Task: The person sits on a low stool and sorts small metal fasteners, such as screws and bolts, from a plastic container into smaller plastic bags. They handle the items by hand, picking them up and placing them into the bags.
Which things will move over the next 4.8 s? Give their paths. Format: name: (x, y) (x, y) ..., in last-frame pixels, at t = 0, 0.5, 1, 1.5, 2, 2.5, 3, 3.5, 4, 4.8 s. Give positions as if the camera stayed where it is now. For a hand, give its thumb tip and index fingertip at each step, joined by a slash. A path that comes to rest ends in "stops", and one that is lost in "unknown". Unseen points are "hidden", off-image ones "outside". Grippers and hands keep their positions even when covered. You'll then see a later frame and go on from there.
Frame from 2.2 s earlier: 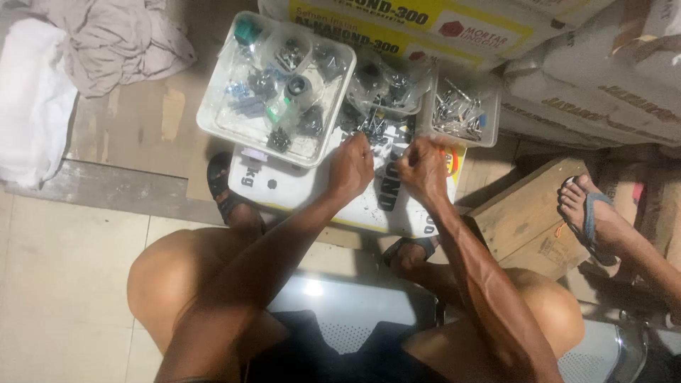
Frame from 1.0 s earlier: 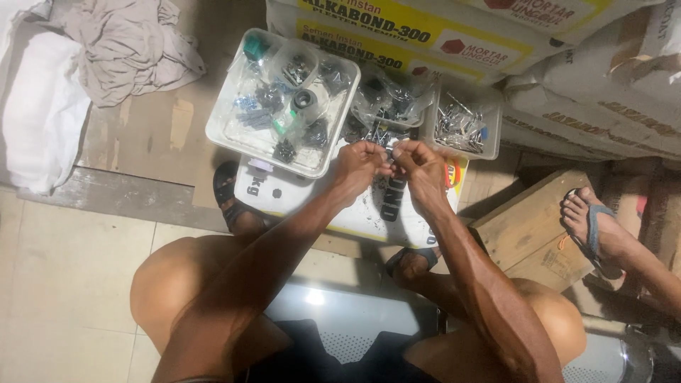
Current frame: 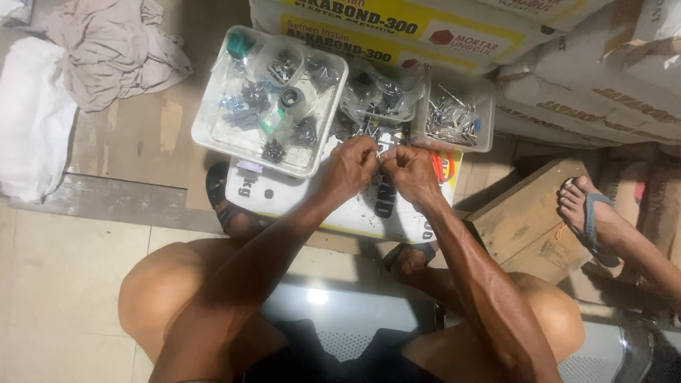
small metal screw: (379, 155) (376, 154) (371, 145) (372, 139) hidden hidden hidden hidden hidden hidden
left hand: (372, 157)/(375, 158) (374, 159)/(377, 158) (365, 142)/(368, 139) (364, 146)/(369, 146) (359, 157)/(359, 145) (341, 178)/(341, 173) (345, 172)/(352, 158) (342, 172)/(338, 146) (347, 159)/(344, 145) (360, 158)/(362, 160)
right hand: (384, 163)/(377, 162) (377, 160)/(375, 158) (370, 164)/(376, 138) (378, 156)/(380, 134) (369, 139)/(370, 132) (396, 170)/(391, 160) (380, 188)/(380, 176) (403, 175)/(401, 168) (403, 171)/(400, 168) (402, 163)/(406, 161)

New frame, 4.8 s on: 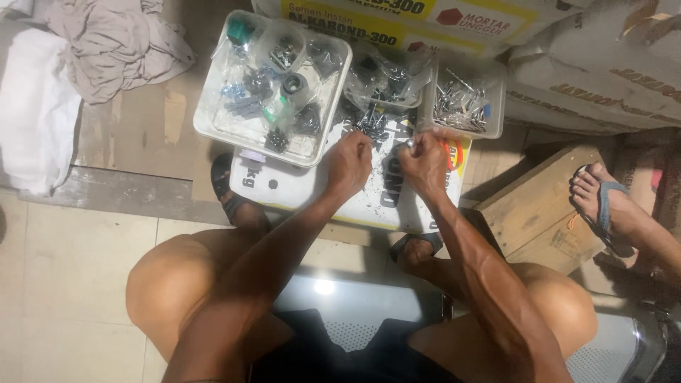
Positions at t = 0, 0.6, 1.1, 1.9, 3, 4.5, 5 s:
small metal screw: (410, 144) (402, 147) (399, 146) (393, 139) hidden hidden hidden
left hand: (366, 148)/(368, 150) (370, 144)/(371, 140) (375, 152)/(376, 151) (393, 135)/(389, 135) (370, 152)/(369, 156) (411, 152)/(409, 149) (409, 135)/(403, 138)
right hand: (408, 153)/(413, 151) (390, 148)/(389, 146) (389, 148)/(387, 150) (390, 141)/(386, 135) (403, 171)/(406, 149) (431, 158)/(425, 155) (409, 157)/(414, 146)

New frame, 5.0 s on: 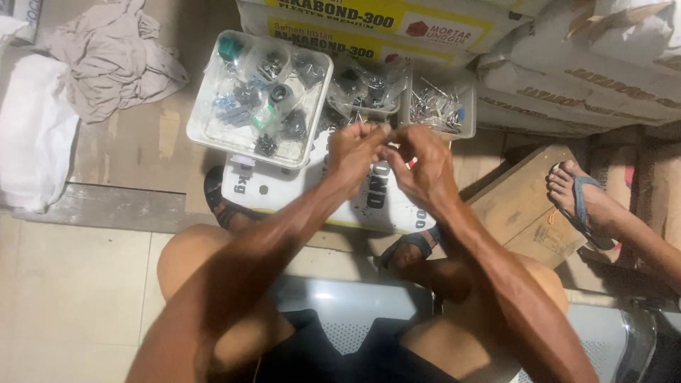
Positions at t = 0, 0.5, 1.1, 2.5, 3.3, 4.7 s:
small metal screw: (388, 143) (373, 141) hidden hidden hidden hidden
left hand: (386, 130)/(382, 134) (371, 138)/(372, 137) (348, 142)/(351, 148) (357, 158)/(355, 155) (368, 141)/(372, 147) (350, 141)/(353, 137)
right hand: (388, 151)/(392, 140) (375, 152)/(377, 146) (396, 168)/(400, 168) (393, 159)/(393, 156) (393, 138)/(389, 131) (391, 175)/(391, 171)

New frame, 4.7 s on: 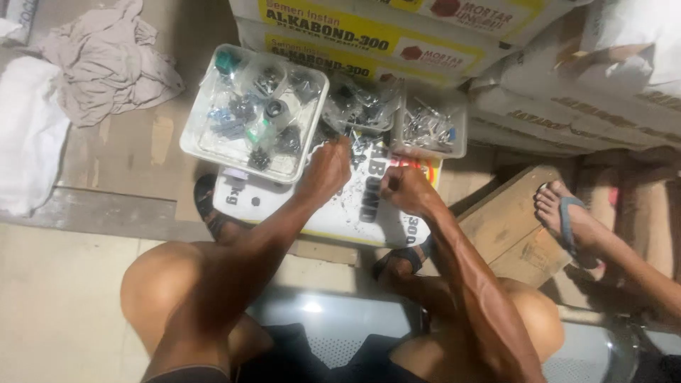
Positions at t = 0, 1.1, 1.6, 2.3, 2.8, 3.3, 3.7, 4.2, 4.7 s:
small metal screw: hidden hidden (370, 149) (363, 162) (363, 152) hidden hidden hidden hidden
left hand: (344, 159)/(347, 155) (342, 161)/(349, 151) (354, 165)/(356, 170) (356, 168)/(353, 178) (360, 154)/(357, 155) (339, 150)/(340, 139) (342, 139)/(344, 135) (342, 141)/(348, 135) (348, 158)/(350, 168)
right hand: (382, 193)/(383, 188) (368, 168)/(371, 161) (373, 156)/(370, 151) (363, 165)/(365, 157) (361, 159)/(361, 151) (381, 173)/(382, 166) (377, 177)/(375, 173) (361, 173)/(361, 167) (371, 158)/(369, 148)

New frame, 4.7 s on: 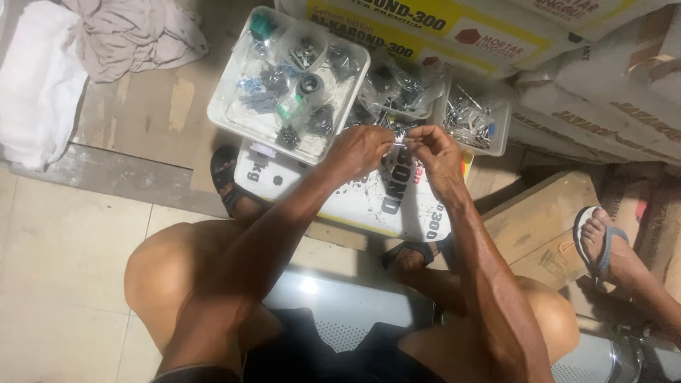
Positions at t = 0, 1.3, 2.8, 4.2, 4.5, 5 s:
left hand: (383, 144)/(383, 154) (383, 131)/(385, 134) (386, 154)/(388, 162) (372, 131)/(376, 122) (381, 122)/(382, 114) (379, 125)/(386, 114)
right hand: (410, 148)/(408, 136) (407, 161)/(411, 156) (413, 152)/(410, 145) (417, 164)/(420, 156) (411, 166)/(410, 157) (392, 149)/(391, 148)

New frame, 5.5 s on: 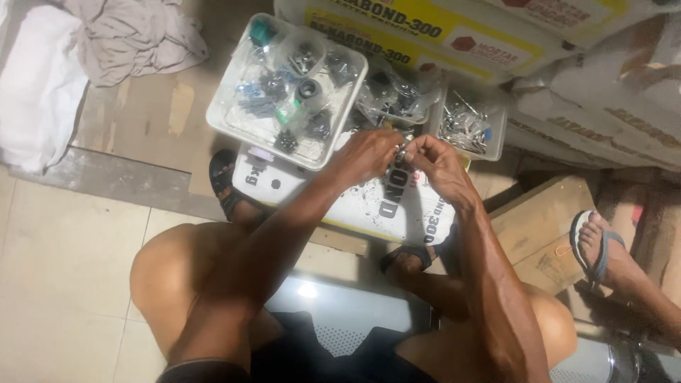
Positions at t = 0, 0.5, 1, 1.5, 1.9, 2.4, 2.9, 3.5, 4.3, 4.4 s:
left hand: (388, 153)/(397, 153) (390, 145)/(399, 147) (396, 145)/(398, 144) (393, 139)/(390, 142) (378, 127)/(382, 124) (379, 129)/(380, 132) (387, 145)/(387, 145) (381, 134)/(390, 129) (396, 149)/(401, 143) (399, 149)/(405, 136)
right hand: (405, 157)/(405, 152) (419, 144)/(417, 140) (400, 148)/(407, 142) (405, 154)/(405, 149) (413, 172)/(412, 168) (388, 158)/(388, 138) (393, 172)/(394, 154) (394, 164)/(381, 153) (427, 150)/(420, 143) (426, 155)/(416, 146)

